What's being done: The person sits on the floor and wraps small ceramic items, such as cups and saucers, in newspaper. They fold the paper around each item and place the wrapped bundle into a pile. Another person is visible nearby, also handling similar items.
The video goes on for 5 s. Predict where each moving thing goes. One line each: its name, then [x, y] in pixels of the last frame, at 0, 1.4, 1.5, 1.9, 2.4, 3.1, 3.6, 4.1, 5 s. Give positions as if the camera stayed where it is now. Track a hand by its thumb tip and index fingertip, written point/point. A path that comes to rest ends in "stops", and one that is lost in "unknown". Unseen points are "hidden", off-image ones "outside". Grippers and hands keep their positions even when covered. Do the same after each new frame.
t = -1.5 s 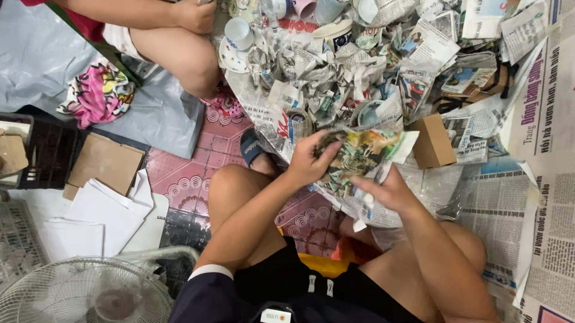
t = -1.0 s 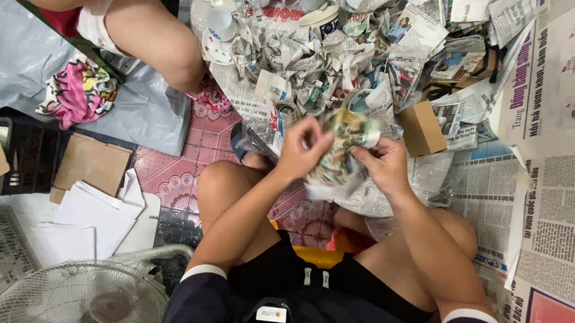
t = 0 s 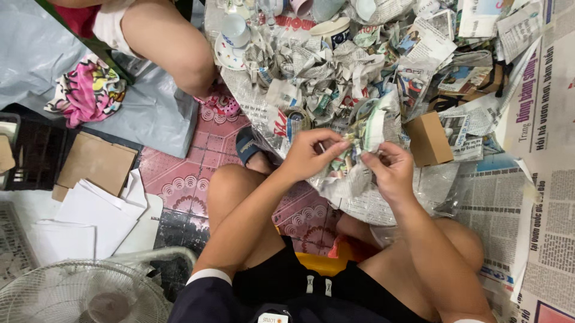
newspaper sheet with colourful photo: [358, 154] [301, 158] [293, 159] [302, 161] [353, 183] [435, 181] [407, 185] [410, 191] [399, 175]
blue and white ceramic cup: [234, 30] [245, 31] [247, 32] [243, 52] [205, 62] [332, 152] [326, 145] [335, 142] [335, 142]
white saucer with colourful specks: [235, 51] [235, 51] [235, 51] [249, 43] [227, 35] [345, 149] [337, 147] stops
left hand: [345, 145]/[344, 143] [243, 33]/[236, 55] [246, 38]/[237, 61] [236, 55]/[231, 64] [192, 60]/[190, 49] [327, 145]/[320, 147] [321, 138]/[308, 144] [356, 143]/[343, 137] [356, 180]/[356, 147]
right hand: [366, 153]/[366, 145] [315, 160]/[314, 148] [306, 163]/[304, 151] [319, 163]/[318, 151] [374, 185]/[376, 170] [437, 182]/[447, 169] [406, 186]/[411, 176] [415, 182]/[423, 177] [424, 184]/[456, 166]

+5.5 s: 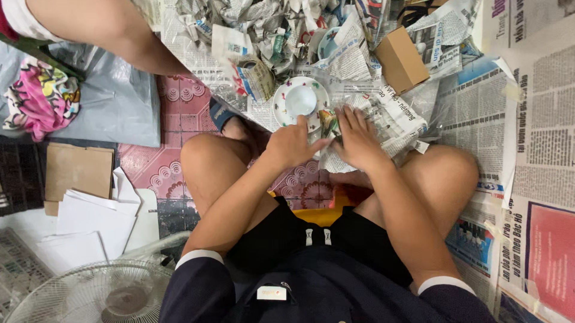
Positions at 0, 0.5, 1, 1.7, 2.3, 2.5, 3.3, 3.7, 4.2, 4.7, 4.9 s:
newspaper sheet with colourful photo: [377, 126] [362, 135] [369, 131] [329, 131] [319, 126] [325, 119] [348, 132] [351, 124] [346, 127] [342, 119] [341, 127]
blue and white ceramic cup: [301, 100] [301, 100] [298, 100] [338, 107] [329, 119] [331, 122] [344, 129] [346, 120] hidden hidden hidden
left hand: [327, 142]/[298, 128] [314, 148]/[309, 140] [318, 139]/[323, 117] [299, 115]/[293, 109] [292, 109]/[275, 112] [311, 113]/[308, 111] [337, 141]/[331, 132] [346, 154]/[331, 138] [344, 143]/[332, 132] [337, 143]/[332, 136] [328, 129]/[327, 120]
right hand: [334, 145]/[342, 111] [335, 139]/[329, 112] [275, 131]/[280, 122] [338, 123]/[337, 93] [328, 137]/[323, 131] [324, 143]/[323, 134] [355, 138]/[349, 131] [357, 106]/[376, 86] [344, 118]/[348, 113] [340, 126]/[343, 117] [340, 132]/[343, 119]

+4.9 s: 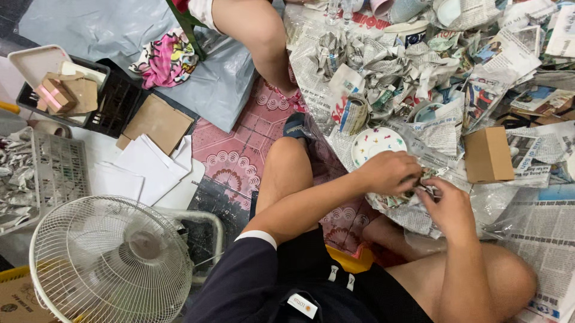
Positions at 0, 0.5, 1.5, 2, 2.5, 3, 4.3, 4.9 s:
newspaper sheet with colourful photo: [422, 187] [414, 190] [425, 186] [422, 185] [439, 187] [429, 183] [428, 174] [428, 175]
left hand: [412, 183]/[413, 175] [388, 194]/[405, 192] [393, 193]/[423, 195] [403, 209]/[412, 200] [398, 194]/[401, 178] [422, 194]/[410, 192] [417, 199]/[413, 192] [415, 204]/[416, 197]
right hand: [418, 191]/[425, 182] [425, 190]/[432, 180] [429, 191]/[438, 183] [426, 192]/[434, 184] [461, 193]/[474, 188] [436, 184]/[442, 176] [447, 177]/[444, 180] [435, 167]/[451, 160]

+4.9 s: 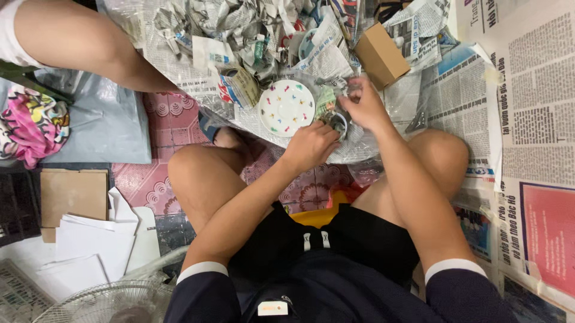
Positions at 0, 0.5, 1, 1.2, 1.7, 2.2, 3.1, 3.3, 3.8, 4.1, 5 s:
newspaper sheet with colourful photo: [337, 109] [331, 113] [334, 113] [328, 121] [331, 118] [337, 116] [314, 123] [317, 126] [312, 104] [324, 97] [341, 140]
blue and white ceramic cup: [336, 124] [333, 123] [332, 125] hidden hidden hidden [341, 118] [337, 135] [367, 133] [380, 128] [338, 127]
left hand: [337, 145]/[334, 138] [335, 143]/[332, 136] [323, 143]/[330, 128] [324, 157]/[314, 119] [307, 134]/[305, 115] [311, 127]/[312, 110] [305, 112]/[302, 108] [312, 108]/[314, 105] [300, 101]/[311, 98] [297, 89]/[298, 105] [316, 122]/[305, 118]
right hand: [341, 98]/[352, 82] [342, 109]/[348, 102] [340, 116]/[344, 111] [338, 122]/[341, 122] [350, 123]/[351, 115] [353, 111]/[355, 115] [357, 115]/[354, 116] [349, 124]/[344, 121] [368, 149]/[358, 123] [380, 130]/[375, 114] [339, 115]/[347, 112]

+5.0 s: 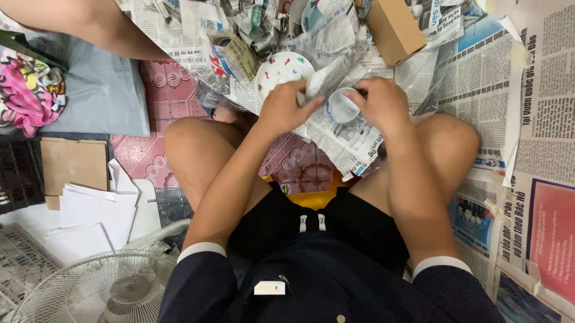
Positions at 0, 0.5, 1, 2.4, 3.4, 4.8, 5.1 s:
newspaper sheet with colourful photo: [346, 121] [344, 126] [351, 119] [339, 111] [339, 112] [341, 110] [337, 116]
blue and white ceramic cup: [343, 106] [345, 107] hidden hidden hidden [336, 107] [332, 101]
left hand: [319, 100]/[308, 96] [321, 107]/[325, 98] [336, 131]/[336, 112] [323, 124]/[334, 113] [334, 113]/[336, 103] [324, 129]/[329, 117] [322, 122]/[325, 111]
right hand: [345, 93]/[354, 90] [349, 94]/[360, 87] [366, 87]/[377, 66] [351, 109]/[350, 104] [348, 99]/[346, 95] [381, 133]/[350, 122] [359, 146]/[348, 137]

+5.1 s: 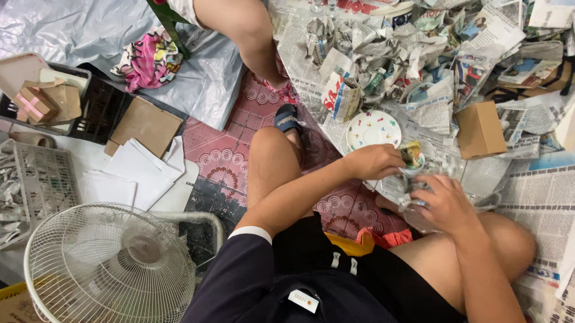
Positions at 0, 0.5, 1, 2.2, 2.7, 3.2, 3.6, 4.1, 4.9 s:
newspaper sheet with colourful photo: [411, 175] [410, 170] [411, 165] [423, 164] [425, 162] [432, 164] [428, 157] [414, 161] [416, 167]
left hand: [396, 173]/[402, 167] [399, 163]/[404, 155] [394, 179]/[398, 173] [401, 188]/[415, 177] [404, 188]/[417, 177] [407, 188]/[420, 178] [405, 184]/[416, 179] [414, 158]/[429, 136] [408, 155]/[418, 149]
right hand: [418, 208]/[413, 195] [425, 207]/[418, 193] [420, 177]/[417, 168] [443, 165]/[448, 161] [446, 166]/[460, 155] [441, 163]/[455, 159] [428, 165]/[434, 161] [422, 171]/[423, 164] [419, 178]/[422, 164]

